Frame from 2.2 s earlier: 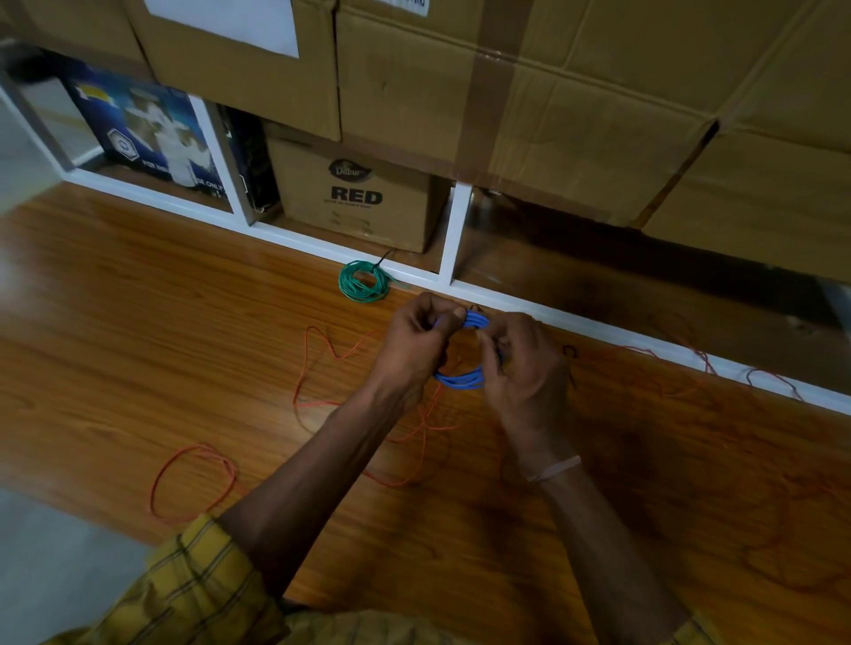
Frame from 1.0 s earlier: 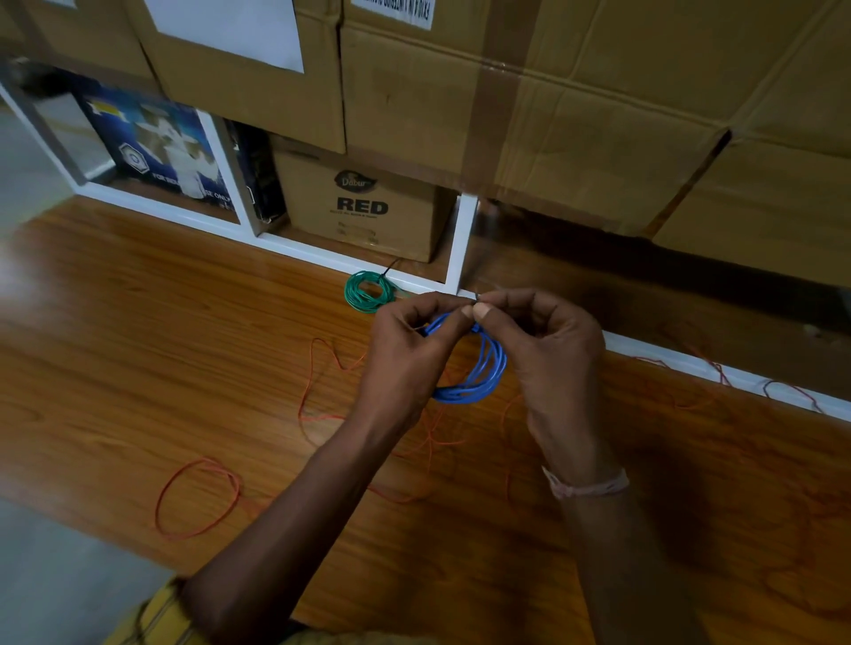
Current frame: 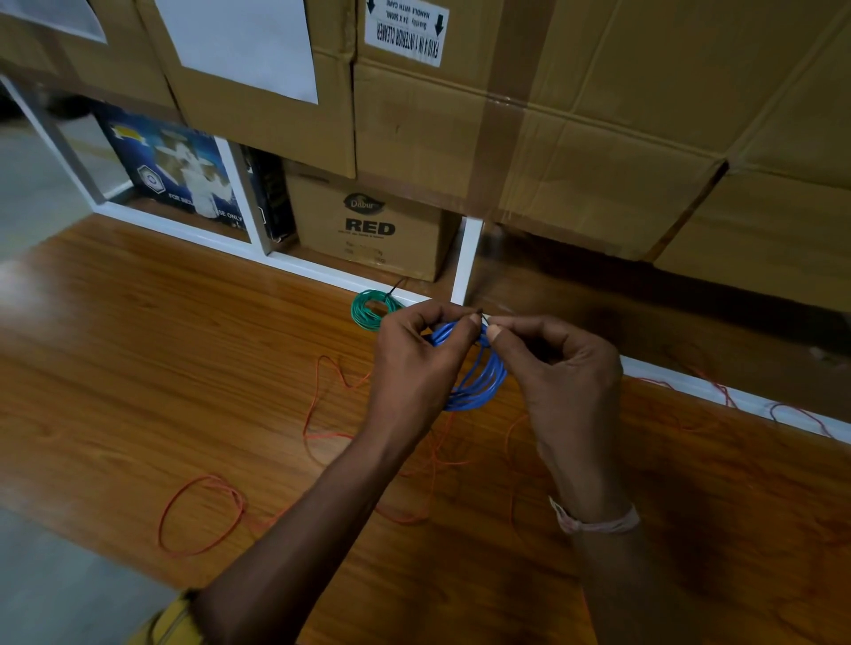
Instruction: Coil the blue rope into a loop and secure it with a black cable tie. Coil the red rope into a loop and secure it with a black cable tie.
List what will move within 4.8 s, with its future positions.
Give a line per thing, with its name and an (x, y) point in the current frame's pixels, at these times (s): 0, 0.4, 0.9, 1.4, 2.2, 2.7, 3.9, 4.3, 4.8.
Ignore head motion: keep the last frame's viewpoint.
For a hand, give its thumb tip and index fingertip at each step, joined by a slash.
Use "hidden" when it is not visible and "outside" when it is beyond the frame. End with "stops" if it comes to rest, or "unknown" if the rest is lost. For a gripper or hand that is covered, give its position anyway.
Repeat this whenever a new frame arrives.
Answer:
blue rope: (475, 368) (475, 367) (474, 375) (464, 394) (436, 409) (350, 341) (312, 294) stops
black cable tie: (481, 317) (486, 321) (494, 334) (482, 340) (449, 351) (337, 308) (275, 278) (275, 278) hidden
red rope: (343, 436) (343, 436) (343, 436) (343, 436) (343, 436) (343, 436) (270, 427) (265, 451) (302, 451)
left hand: (469, 322)/(475, 322) (475, 325)/(481, 327) (478, 340)/(483, 339) (477, 352)/(477, 354) (441, 367)/(429, 376) (322, 317)/(329, 312) (286, 393)/(303, 370) (289, 395)/(298, 357) (314, 517)/(301, 519)
right hand: (498, 330)/(497, 321) (502, 331)/(501, 321) (513, 323)/(508, 310) (482, 336)/(485, 344) (459, 331)/(460, 338) (353, 339)/(359, 330) (344, 391)/(340, 385) (314, 428)/(326, 448) (360, 439)/(354, 445)

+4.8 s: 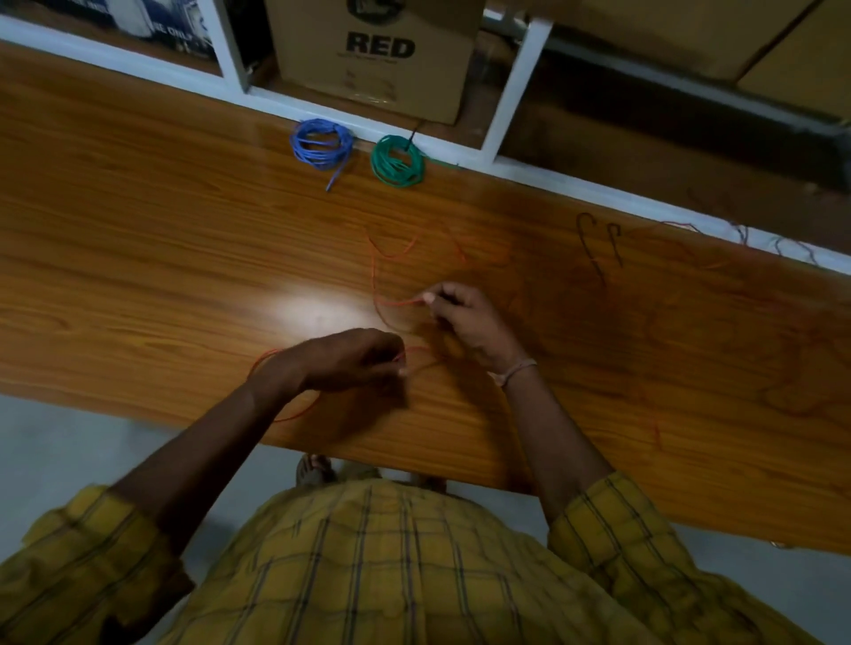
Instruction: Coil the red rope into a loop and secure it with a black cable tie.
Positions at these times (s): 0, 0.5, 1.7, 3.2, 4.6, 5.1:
red rope: (399, 313) (451, 311) (358, 287) (371, 154) (298, 167) (305, 189)
left hand: (409, 373)/(392, 377) (408, 293)/(414, 308) (324, 225)/(344, 256) (337, 164)/(371, 170) (291, 86)/(302, 42) (315, 180)/(341, 166)
right hand: (428, 300)/(421, 307) (500, 285)/(495, 273) (448, 238)/(439, 248) (413, 166)/(407, 191) (311, 238)/(303, 233) (411, 136)/(386, 175)

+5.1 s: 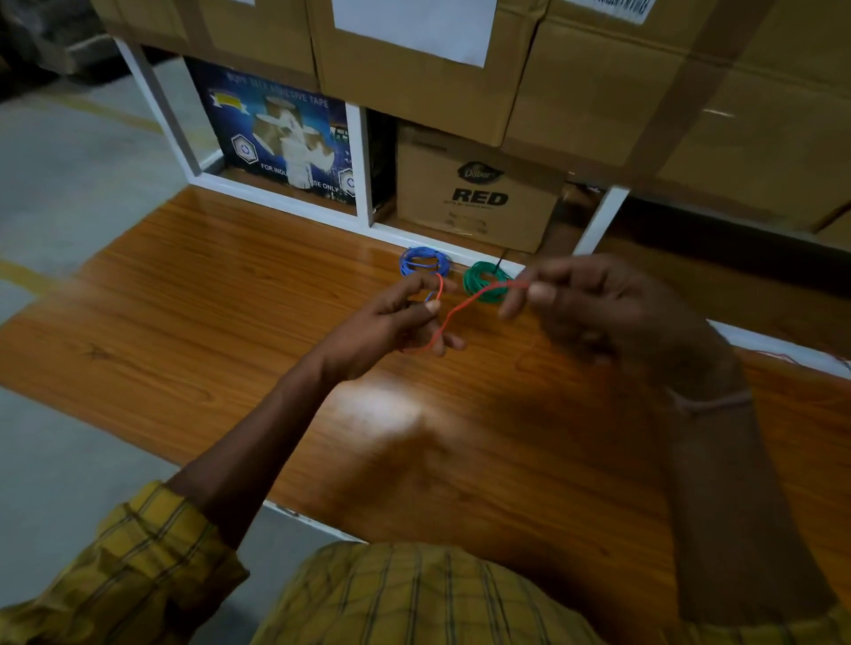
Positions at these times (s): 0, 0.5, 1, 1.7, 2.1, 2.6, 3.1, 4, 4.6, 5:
red rope: (445, 319) (479, 310) (437, 325) (473, 316) (442, 294) (456, 329) (440, 338) (430, 326) (435, 315) (444, 304)
left hand: (434, 304)/(455, 294) (465, 327)/(507, 322) (461, 270)/(469, 270) (471, 318)/(508, 320) (440, 260)/(462, 246) (455, 314)/(464, 313) (447, 322)/(481, 323) (429, 319)/(436, 317) (441, 294)/(476, 292) (448, 283)/(459, 278)
right hand: (534, 290)/(508, 313) (519, 272)/(511, 291) (449, 391)/(433, 410) (513, 273)/(507, 288) (446, 385)/(436, 403) (533, 311)/(508, 331) (505, 290)/(498, 303) (487, 332)/(486, 351) (466, 328)/(461, 347) (467, 394)/(464, 411)

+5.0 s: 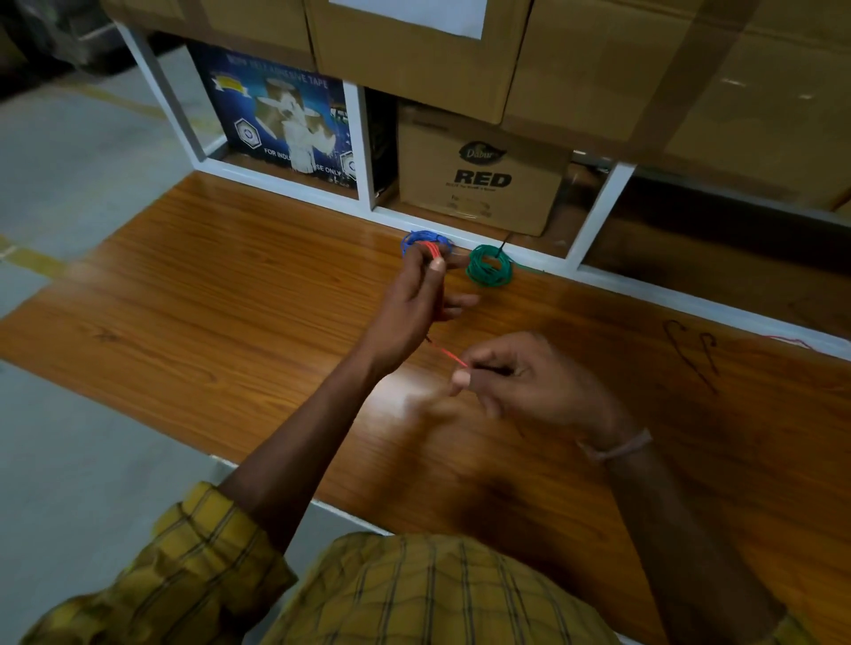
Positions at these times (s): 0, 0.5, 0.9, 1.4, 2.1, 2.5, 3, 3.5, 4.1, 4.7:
red rope: (436, 283) (462, 339) (441, 280) (436, 287) (449, 302) (428, 274) (433, 332) (433, 298) (432, 315) (441, 297)
left hand: (441, 263)/(454, 258) (471, 308)/(500, 326) (440, 240)/(479, 240) (441, 270)/(448, 275) (455, 274)/(492, 283) (427, 248)/(444, 250) (442, 306)/(462, 319) (431, 263)/(472, 264) (444, 295)/(461, 297) (441, 264)/(484, 267)
right hand: (456, 373)/(454, 390) (527, 268)/(521, 283) (455, 349)/(447, 375) (478, 321)/(487, 344) (482, 304)/(470, 318) (434, 373)/(443, 386) (534, 238)/(520, 258) (461, 331)/(453, 350) (519, 265)/(508, 294) (456, 325)/(443, 342)

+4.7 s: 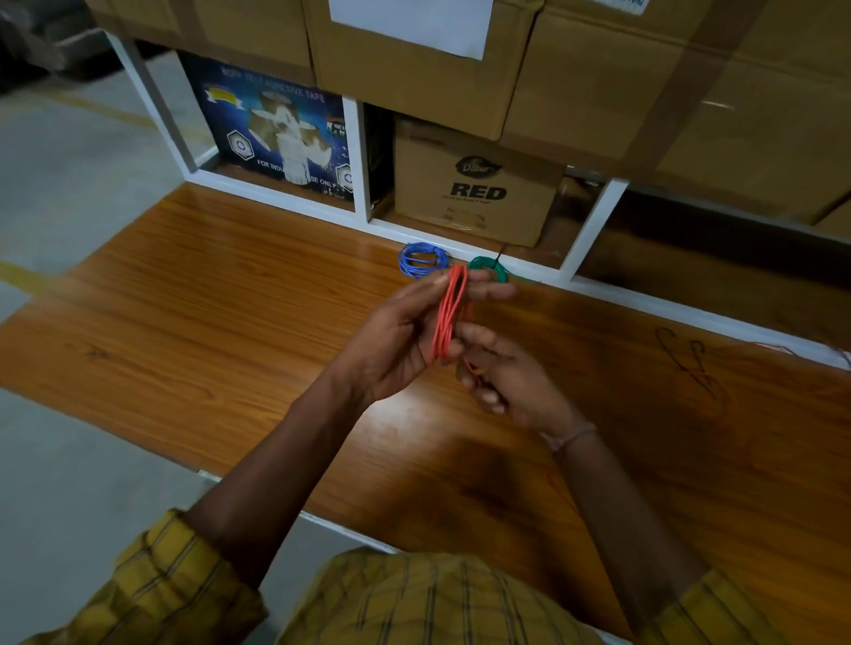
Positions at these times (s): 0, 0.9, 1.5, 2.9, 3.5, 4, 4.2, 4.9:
red rope: (449, 311) (457, 349) (465, 304) (449, 298) (460, 346) (441, 285) (446, 299) (461, 309)
left hand: (452, 280)/(494, 283) (468, 322)/(501, 335) (465, 283)/(477, 282) (450, 279)/(463, 273) (472, 321)/(506, 336) (437, 260)/(453, 262) (448, 292)/(454, 299) (461, 279)/(499, 285)
right hand: (462, 339)/(449, 355) (521, 278)/(508, 297) (457, 388)/(465, 407) (474, 391)/(467, 403) (513, 285)/(503, 297) (450, 385)/(439, 400) (485, 360)/(475, 374) (483, 343)/(472, 351)

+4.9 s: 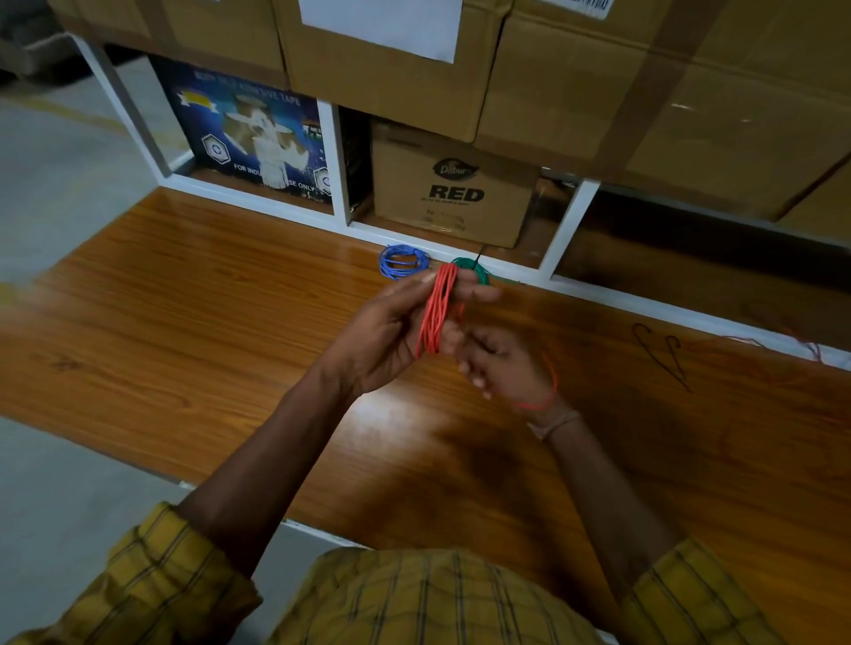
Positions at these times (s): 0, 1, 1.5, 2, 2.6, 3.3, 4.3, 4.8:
red rope: (437, 309) (464, 356) (455, 336) (477, 344) (587, 379) (603, 395) (605, 382) (606, 388)
black cable tie: (674, 354) (674, 354) (674, 354) (674, 354) (674, 354) (678, 349) (646, 391) (612, 352)
left hand: (436, 279)/(474, 284) (469, 345)/(479, 363) (452, 289)/(465, 329) (477, 301)/(461, 319) (583, 343)/(581, 353) (593, 361)/(597, 370) (595, 343)/(600, 354) (601, 340)/(604, 355)
right hand: (462, 342)/(451, 351) (500, 336)/(506, 331) (487, 312)/(494, 312) (496, 338)/(502, 321) (613, 377)/(615, 355) (684, 358)/(681, 362) (677, 381)/(673, 378) (630, 372)/(629, 369)

